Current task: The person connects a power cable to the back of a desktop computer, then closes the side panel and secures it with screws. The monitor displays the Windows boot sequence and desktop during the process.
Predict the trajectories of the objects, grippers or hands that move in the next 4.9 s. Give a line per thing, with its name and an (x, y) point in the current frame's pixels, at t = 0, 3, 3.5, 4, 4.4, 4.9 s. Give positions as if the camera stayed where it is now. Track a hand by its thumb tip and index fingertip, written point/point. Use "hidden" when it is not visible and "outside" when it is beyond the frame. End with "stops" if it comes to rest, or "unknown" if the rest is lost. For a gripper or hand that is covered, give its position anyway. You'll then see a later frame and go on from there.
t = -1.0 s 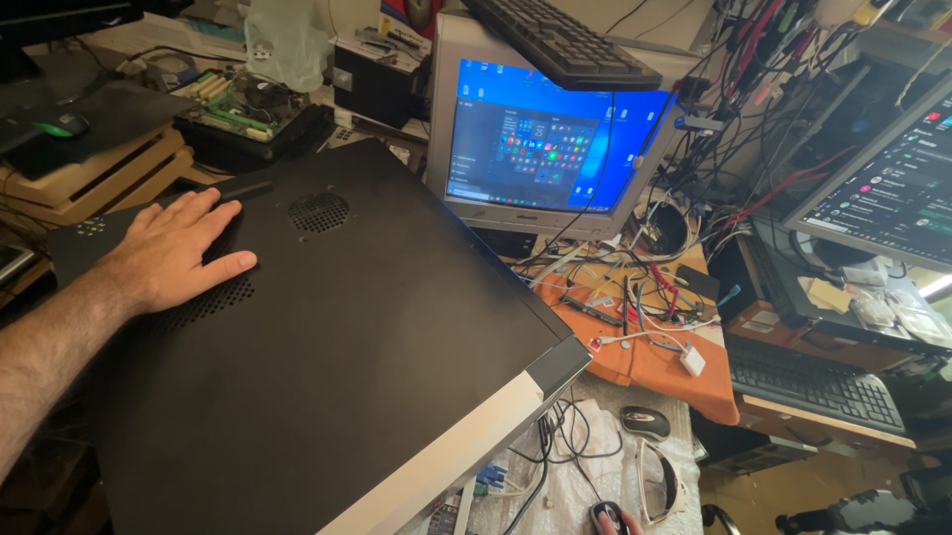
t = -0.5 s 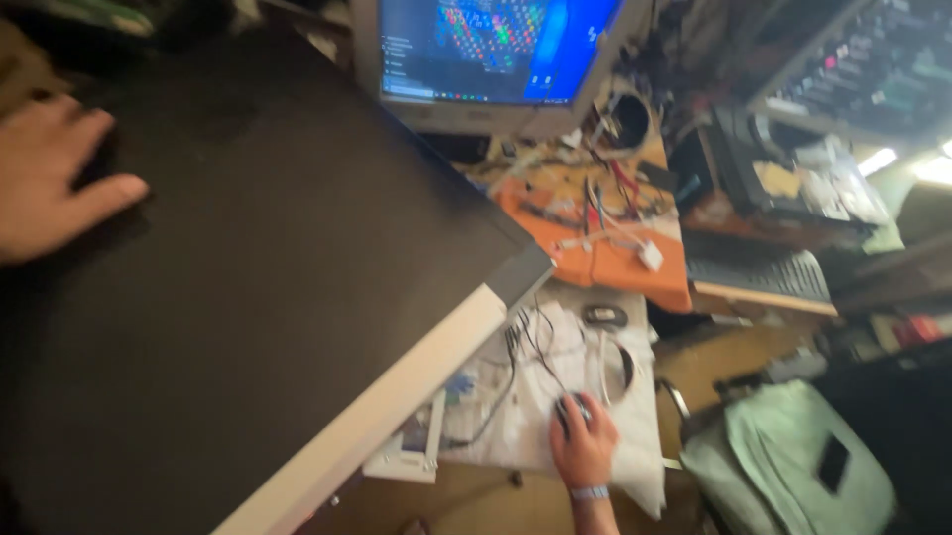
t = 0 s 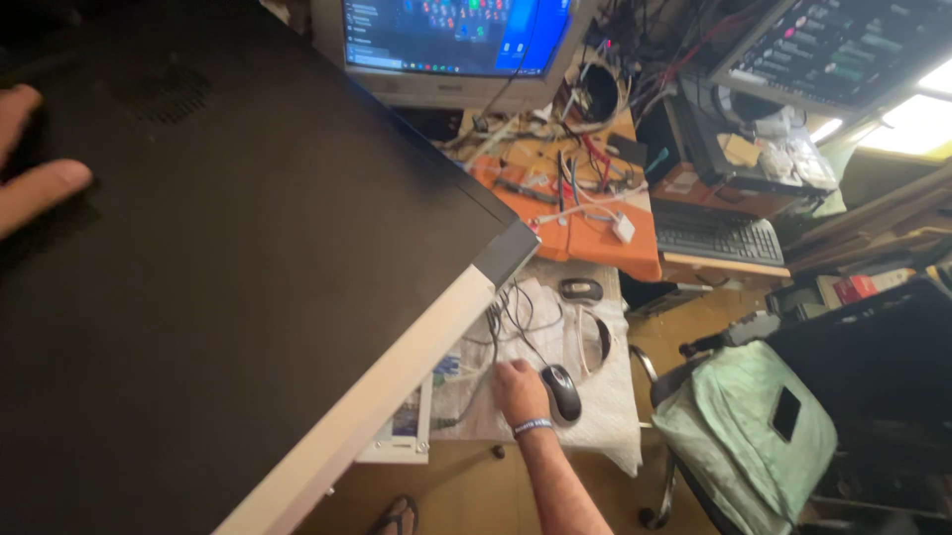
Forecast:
left hand: (83, 167)/(78, 72) (300, 215)/(294, 213) (295, 206)/(291, 213) (296, 199)/(291, 204) (248, 149)/(259, 154) (213, 120)/(229, 127)

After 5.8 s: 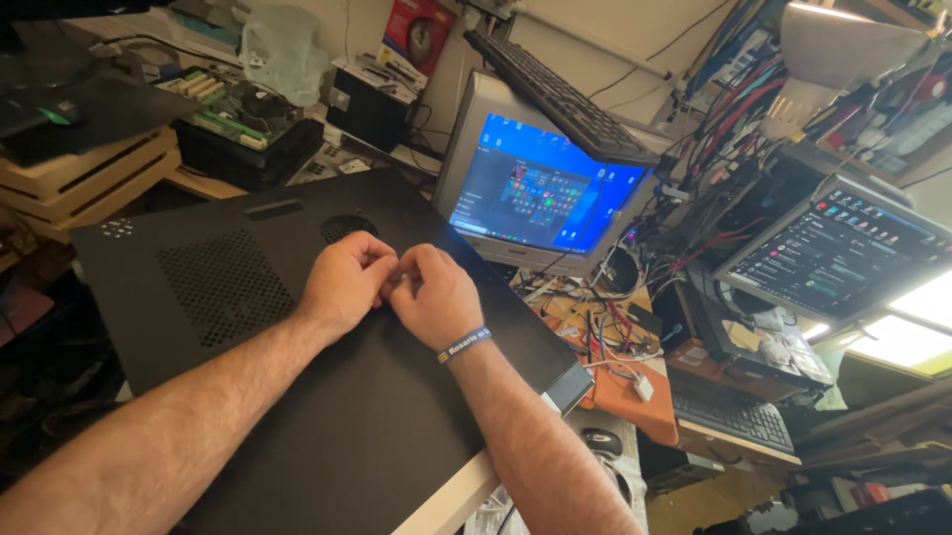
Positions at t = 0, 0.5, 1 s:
right hand: (403, 279)/(405, 268) (411, 283)/(412, 271) (416, 299)/(416, 276)

